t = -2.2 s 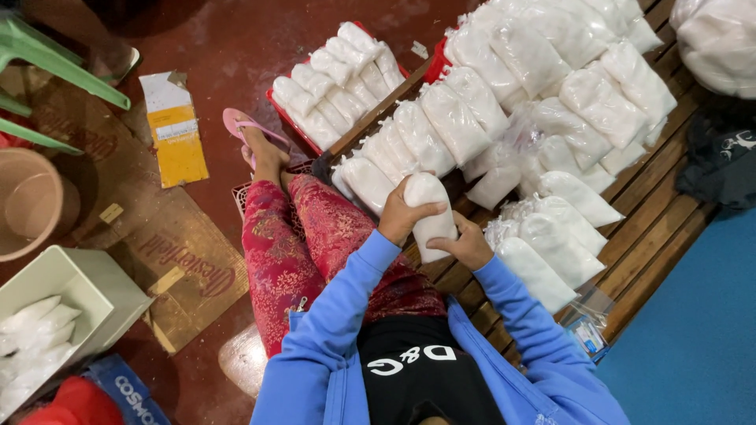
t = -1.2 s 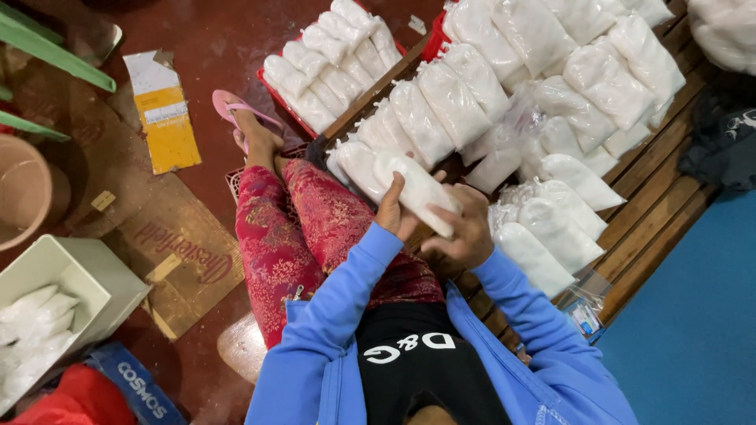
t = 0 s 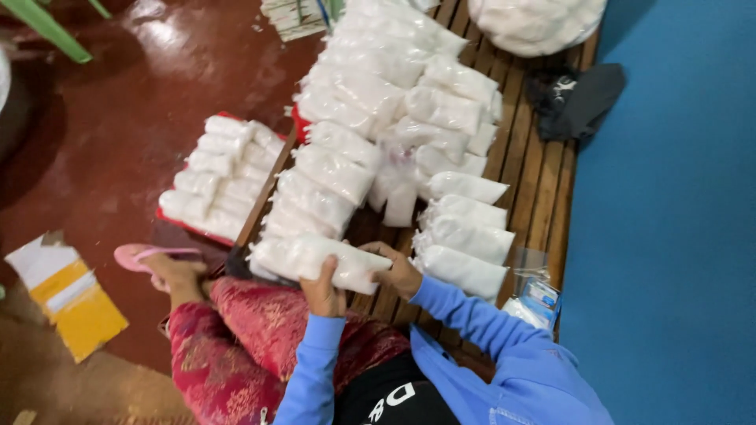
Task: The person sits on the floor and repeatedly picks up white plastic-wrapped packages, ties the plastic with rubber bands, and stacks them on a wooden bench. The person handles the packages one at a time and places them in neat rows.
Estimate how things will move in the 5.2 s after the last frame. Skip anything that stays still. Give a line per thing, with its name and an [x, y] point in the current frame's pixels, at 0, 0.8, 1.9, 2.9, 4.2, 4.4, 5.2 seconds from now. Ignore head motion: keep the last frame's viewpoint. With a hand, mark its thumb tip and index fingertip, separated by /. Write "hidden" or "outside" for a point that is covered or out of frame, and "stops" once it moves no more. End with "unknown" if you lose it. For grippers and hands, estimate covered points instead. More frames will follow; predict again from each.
white plastic-wrapped package: [339, 264] [355, 244] [366, 255] [367, 253] [364, 256] [362, 257] [357, 258]
white plastic-wrapped package: [443, 110] [443, 110] [443, 110] [430, 102] [440, 112] [438, 106] [436, 84]
white plastic-wrapped package: [428, 139] [428, 139] [428, 139] [428, 139] [428, 139] [428, 139] [426, 122]
left hand: [339, 253]/[317, 241] [346, 230]/[332, 227] [367, 244]/[361, 239] [369, 245]/[344, 235] [369, 242]/[340, 238] [368, 242]/[338, 238] [362, 244]/[331, 241]
right hand: [364, 277]/[359, 249] [362, 279]/[367, 224] [387, 265]/[371, 243] [445, 96]/[466, 84] [455, 110]/[465, 107] [442, 107]/[459, 102] [442, 139]/[456, 113]

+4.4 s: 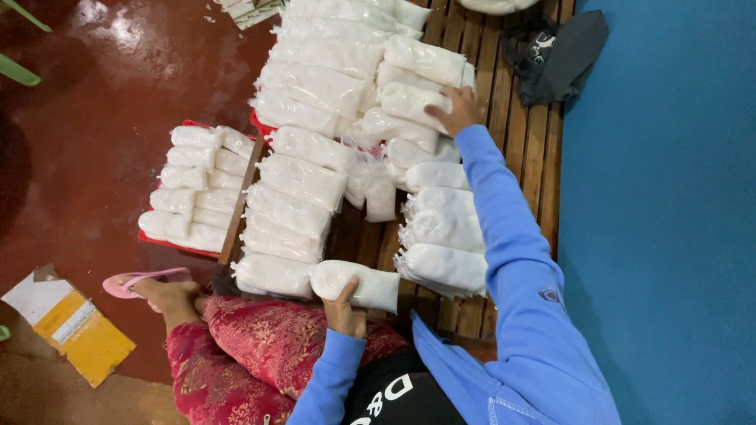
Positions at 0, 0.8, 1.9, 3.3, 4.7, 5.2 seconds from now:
white plastic-wrapped package: [354, 286] [345, 288] [345, 300] [404, 113] [386, 114] [386, 114]
white plastic-wrapped package: [417, 104] [410, 85] [410, 85] [410, 85] hidden [406, 74]
left hand: [358, 270]/[327, 266] [352, 273]/[320, 270] [352, 278]/[325, 266] [360, 290]/[359, 277] [335, 279]/[334, 271] [334, 277]/[333, 269]
right hand: [421, 103]/[440, 92] [426, 141]/[437, 110] [388, 197]/[385, 169] [390, 136]/[406, 88] [415, 74]/[425, 40] [391, 93]/[428, 39]

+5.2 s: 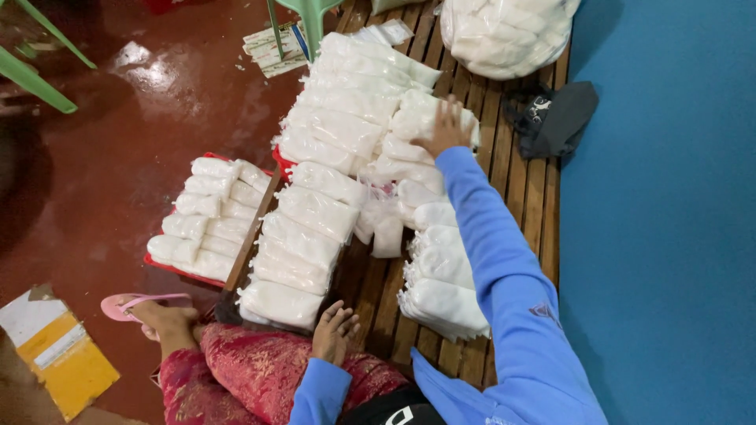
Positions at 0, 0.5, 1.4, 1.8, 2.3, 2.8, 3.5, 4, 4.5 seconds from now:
white plastic-wrapped package: [422, 126] [420, 130] [423, 130] [423, 130] [413, 149] [429, 125] stops
white plastic-wrapped package: [435, 109] [434, 110] [435, 110] [434, 109] [430, 125] [436, 107] stops
clear bag of white powder: [387, 235] [387, 235] [387, 235] [387, 235] [387, 235] [387, 235] [387, 235] [392, 236] [367, 296]
left hand: [342, 309]/[340, 302] [340, 309]/[339, 302] [341, 309]/[341, 302] [341, 309]/[340, 301] [343, 308]/[341, 299] [348, 304]/[347, 297] [346, 308]/[344, 301] [348, 310]/[346, 302] [368, 293]/[350, 270]
right hand: [407, 141]/[442, 98] [403, 168]/[423, 122] [442, 114]/[477, 114] [455, 116]/[469, 120] [403, 141]/[419, 109] [404, 205]/[403, 198] [399, 206]/[416, 194] [403, 228]/[408, 214] [365, 278]/[362, 265]

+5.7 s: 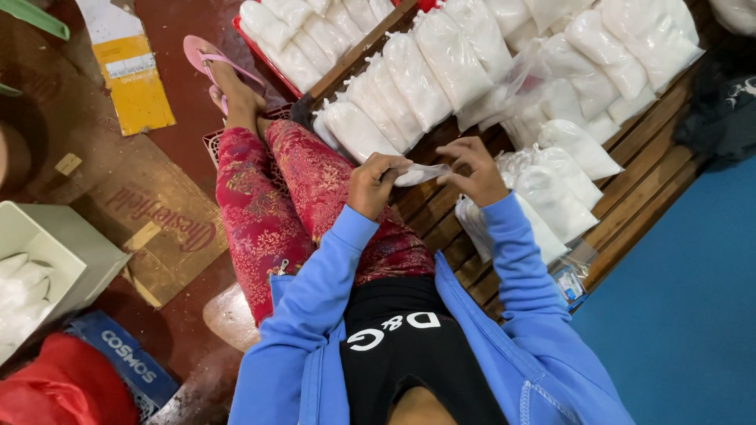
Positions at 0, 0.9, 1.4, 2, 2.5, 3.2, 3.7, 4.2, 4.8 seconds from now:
clear bag of white powder: [418, 175] [413, 176] [401, 136] [406, 103] [411, 121] [414, 109] [420, 111] [412, 116] [407, 110]
left hand: [403, 165]/[409, 163] [399, 184]/[398, 140] [420, 146]/[411, 122] [410, 108]/[406, 124] [427, 124]/[418, 115] [412, 111]/[412, 131] [408, 107]/[410, 127] [409, 104]/[413, 121] [396, 109]/[389, 107]
right hand: [437, 171]/[446, 169] [417, 153]/[421, 158] [389, 115]/[395, 121] [426, 78]/[422, 66] [393, 105]/[399, 103] [399, 119]/[394, 96] [421, 85]/[419, 80] [407, 91]/[410, 95] [419, 80]/[419, 82]

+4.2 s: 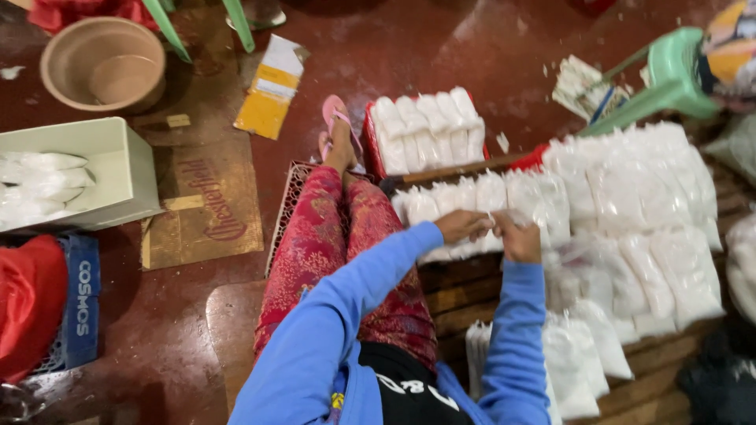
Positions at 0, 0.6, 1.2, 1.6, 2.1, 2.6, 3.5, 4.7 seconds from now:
clear bag of white powder: [491, 229] [483, 224] [457, 205] [457, 214] [457, 225] [467, 225] [465, 225] [470, 233]
left hand: [493, 219]/[486, 233] [475, 218]/[470, 214] [477, 229]/[472, 232] [476, 213]/[474, 218] [463, 212]/[460, 210] [469, 220]/[467, 213] stops
right hand: [497, 210]/[498, 214] [504, 209]/[503, 210] [442, 198]/[443, 194] [452, 181]/[451, 179] [455, 219]/[458, 213] [469, 209]/[473, 210] [468, 221]/[484, 205] [470, 221]/[482, 226]

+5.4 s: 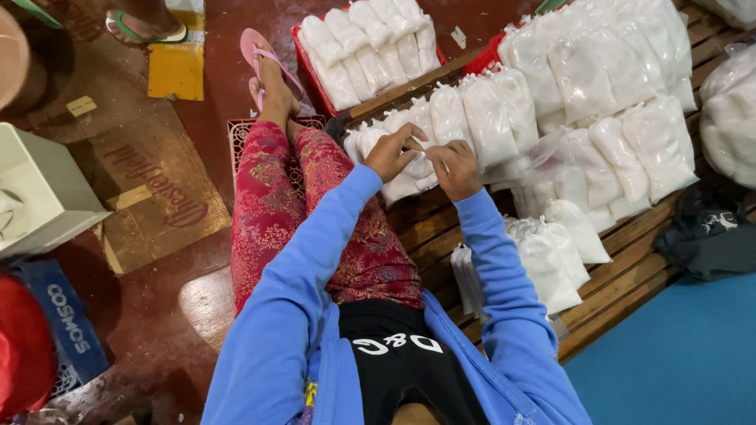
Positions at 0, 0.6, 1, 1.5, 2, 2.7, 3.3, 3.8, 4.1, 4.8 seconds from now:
clear bag of white powder: [422, 165] [422, 168] [420, 166] [420, 167] [424, 165] [430, 166] [433, 173] [442, 179] [450, 185] [466, 188]
left hand: [419, 153]/[423, 139] [421, 155]/[424, 147] [417, 154]/[423, 146] [422, 155]/[426, 148] [425, 154]/[429, 145] [431, 162]/[429, 159] [439, 162]/[439, 158] [456, 167]/[455, 165] [466, 144]/[452, 153] [433, 124]/[414, 139]
right hand: [430, 150]/[427, 151] [430, 149]/[436, 143] [429, 147]/[436, 154] [431, 153]/[430, 153] [434, 151]/[455, 150] [440, 147]/[468, 153] [404, 178]/[422, 150] [412, 180]/[425, 157] [437, 211]/[449, 182] [481, 210]/[485, 187]

